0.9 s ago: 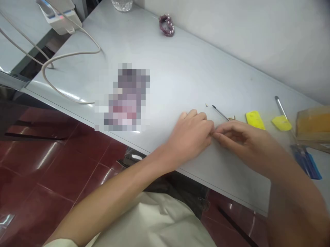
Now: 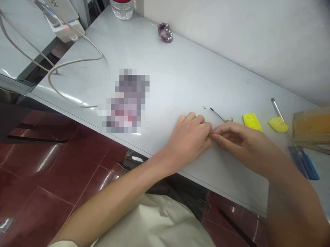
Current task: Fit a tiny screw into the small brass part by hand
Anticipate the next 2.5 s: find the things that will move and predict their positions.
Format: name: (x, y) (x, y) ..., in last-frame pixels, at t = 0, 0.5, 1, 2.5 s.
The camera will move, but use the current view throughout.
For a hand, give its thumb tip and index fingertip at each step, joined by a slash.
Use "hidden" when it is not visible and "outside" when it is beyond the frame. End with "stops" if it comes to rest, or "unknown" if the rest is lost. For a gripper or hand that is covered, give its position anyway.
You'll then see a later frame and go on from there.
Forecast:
right hand: (212, 135)/(214, 138) (212, 136)/(214, 141) (213, 138)/(214, 140) (228, 131)/(227, 130)

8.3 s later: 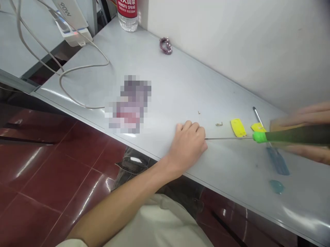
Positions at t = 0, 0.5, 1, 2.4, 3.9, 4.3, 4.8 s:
green and black screwdriver: hidden hidden (250, 135) (237, 136) stops
small brass part: hidden hidden (206, 140) (218, 143) (215, 141) stops
left hand: (200, 138)/(201, 140) (201, 138)/(201, 141) (206, 139)/(206, 142) (218, 145)/(219, 142) (217, 145)/(217, 142) (217, 144)/(220, 139) (214, 142)/(216, 137)

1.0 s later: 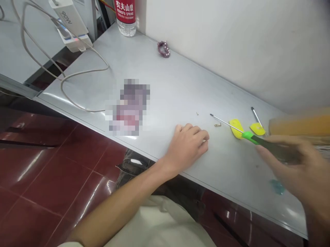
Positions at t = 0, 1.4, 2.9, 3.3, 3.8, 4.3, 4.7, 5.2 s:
green and black screwdriver: (248, 135) (235, 136) stops
small brass part: (205, 141) (216, 143) (214, 141) (213, 141) (213, 140) (213, 143) (211, 144) hidden
left hand: (205, 140)/(205, 143) (217, 146)/(218, 143) (215, 145)/(215, 142) (215, 145)/(218, 139) (213, 143)/(214, 137) (216, 148)/(216, 143) (209, 148)/(214, 146) (194, 138)/(197, 138)
right hand: (255, 143)/(265, 138) (210, 148)/(213, 140) (214, 145)/(218, 137) (216, 145)/(217, 137) (218, 144)/(217, 137) (216, 146)/(215, 139) (214, 145)/(209, 138) (205, 136)/(196, 136)

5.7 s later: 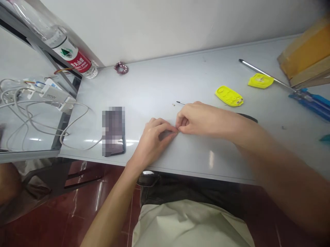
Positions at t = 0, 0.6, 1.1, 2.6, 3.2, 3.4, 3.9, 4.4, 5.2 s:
green and black screwdriver: (247, 117) (247, 117) (247, 117) (247, 117) (247, 117) (247, 117) (247, 117) (247, 117) (216, 109)
small brass part: hidden hidden hidden (177, 139) (178, 138) (178, 138) (176, 138) (175, 134) (161, 125)
left hand: (174, 133)/(177, 133) (175, 135)/(179, 133) (174, 135)/(176, 134) (176, 141)/(177, 140) (175, 140)/(178, 138) (174, 139)/(178, 138) (175, 140)/(177, 138) (173, 137)/(176, 135) (158, 123)/(159, 121)
right hand: (186, 127)/(180, 132) (183, 129)/(182, 132) (181, 130)/(184, 136) (184, 135)/(182, 138) (183, 135)/(181, 137) (184, 135)/(181, 136) (183, 135)/(177, 133) (181, 132)/(175, 131) (198, 108)/(197, 107)

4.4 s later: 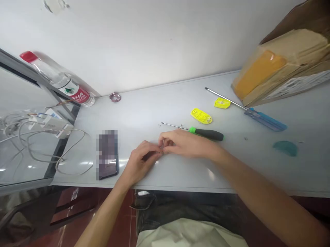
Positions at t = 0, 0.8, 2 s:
green and black screwdriver: (192, 130) (191, 129) (200, 142)
small brass part: (162, 152) (149, 145) hidden
left hand: (160, 155)/(163, 153) (146, 144)/(148, 142) (163, 151)/(165, 150)
right hand: (166, 150)/(162, 150) (175, 130)/(176, 129) (200, 150)/(199, 141)

